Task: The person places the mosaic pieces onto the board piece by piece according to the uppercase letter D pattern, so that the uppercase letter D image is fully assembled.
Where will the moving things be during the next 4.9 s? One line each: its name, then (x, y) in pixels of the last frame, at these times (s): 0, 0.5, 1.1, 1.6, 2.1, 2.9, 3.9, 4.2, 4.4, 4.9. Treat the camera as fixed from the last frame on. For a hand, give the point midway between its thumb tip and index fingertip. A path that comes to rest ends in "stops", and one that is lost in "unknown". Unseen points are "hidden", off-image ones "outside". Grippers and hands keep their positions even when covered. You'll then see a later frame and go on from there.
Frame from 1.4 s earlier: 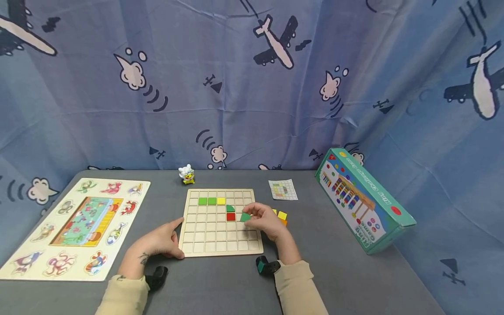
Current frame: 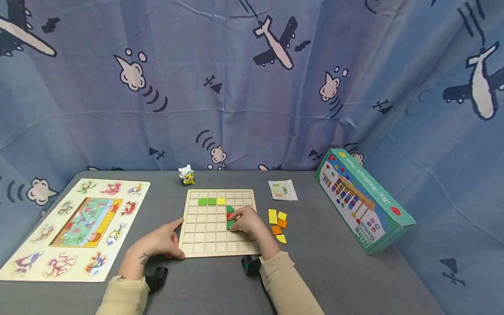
yellow quarter-circle tile: (282, 239) (282, 239) (282, 239) (282, 239) (282, 239) (282, 239) (281, 233) (272, 220) (264, 215) (236, 219)
right hand: (238, 225) (240, 224) (240, 223) (262, 207) (283, 207) (289, 232) (291, 235) (281, 222) (272, 217) (246, 220)

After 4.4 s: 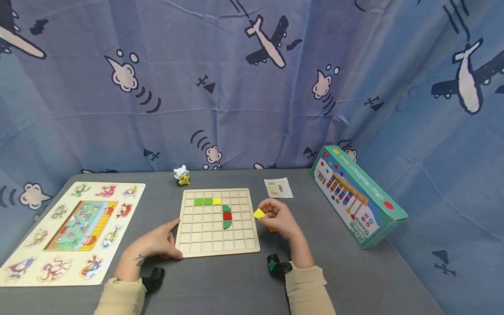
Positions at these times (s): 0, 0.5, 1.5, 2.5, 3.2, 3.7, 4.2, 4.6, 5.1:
yellow quarter-circle tile: (259, 214) (231, 218) (218, 234) stops
right hand: (267, 215) (242, 218) (228, 234) (230, 233) (229, 227) (253, 206) (286, 207) (290, 214) (290, 221)

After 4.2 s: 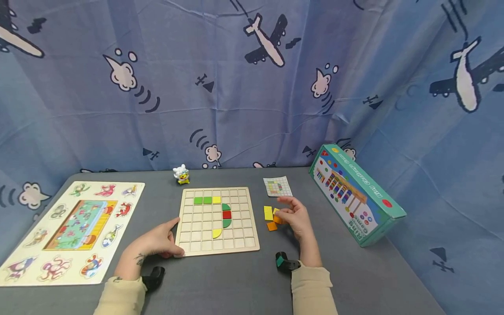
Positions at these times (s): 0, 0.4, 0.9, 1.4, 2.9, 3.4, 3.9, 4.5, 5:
orange square tile: (277, 220) (277, 220) (277, 219) (278, 219) (212, 221) (208, 233) stops
right hand: (285, 206) (290, 213) (289, 219) (289, 219) (225, 220) (219, 231) (218, 226) (268, 209) (281, 219)

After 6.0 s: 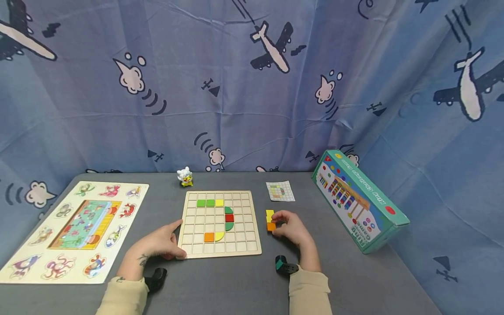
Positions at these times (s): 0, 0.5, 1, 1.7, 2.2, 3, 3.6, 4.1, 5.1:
orange square tile: (271, 227) (246, 216) (214, 224) (199, 237) stops
yellow square tile: (279, 216) (279, 216) (279, 216) (279, 216) (279, 216) (279, 216) (279, 216) (279, 217) (248, 196)
right hand: (280, 225) (256, 215) (225, 222) (210, 236) (208, 231) (272, 199) (289, 211) (290, 216) (261, 195)

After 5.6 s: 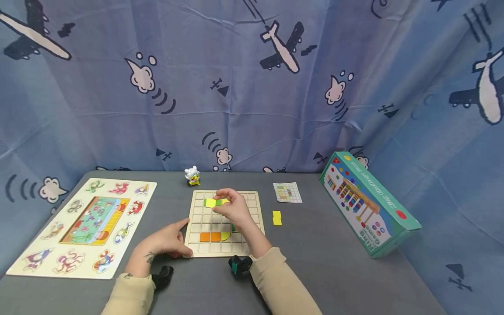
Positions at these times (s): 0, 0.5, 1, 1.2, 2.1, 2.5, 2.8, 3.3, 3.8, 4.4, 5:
yellow square tile: (210, 203) (206, 223) stops
yellow square tile: (277, 221) (277, 221) (277, 221) (277, 221) (277, 221) (277, 221) (276, 221) (276, 223) (272, 210) (237, 199) (209, 208)
right hand: (224, 202) (217, 220) (216, 225) (216, 224) (281, 198) (288, 213) (286, 219) (287, 224) (281, 214) (246, 201) (219, 210)

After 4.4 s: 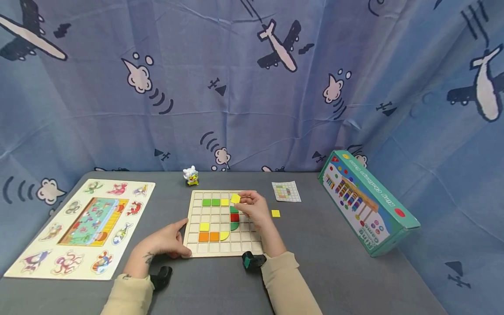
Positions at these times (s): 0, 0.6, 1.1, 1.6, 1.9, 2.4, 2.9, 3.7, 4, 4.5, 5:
yellow square tile: (235, 199) (207, 208) (207, 216) stops
yellow square tile: (276, 214) (276, 214) (276, 214) (276, 214) (276, 214) (276, 214) (276, 214) (274, 212) (260, 202) (221, 197) (207, 208)
right hand: (245, 201) (218, 210) (217, 217) (215, 218) (221, 204) (268, 198) (285, 207) (283, 211) (270, 201) (231, 196) (216, 204)

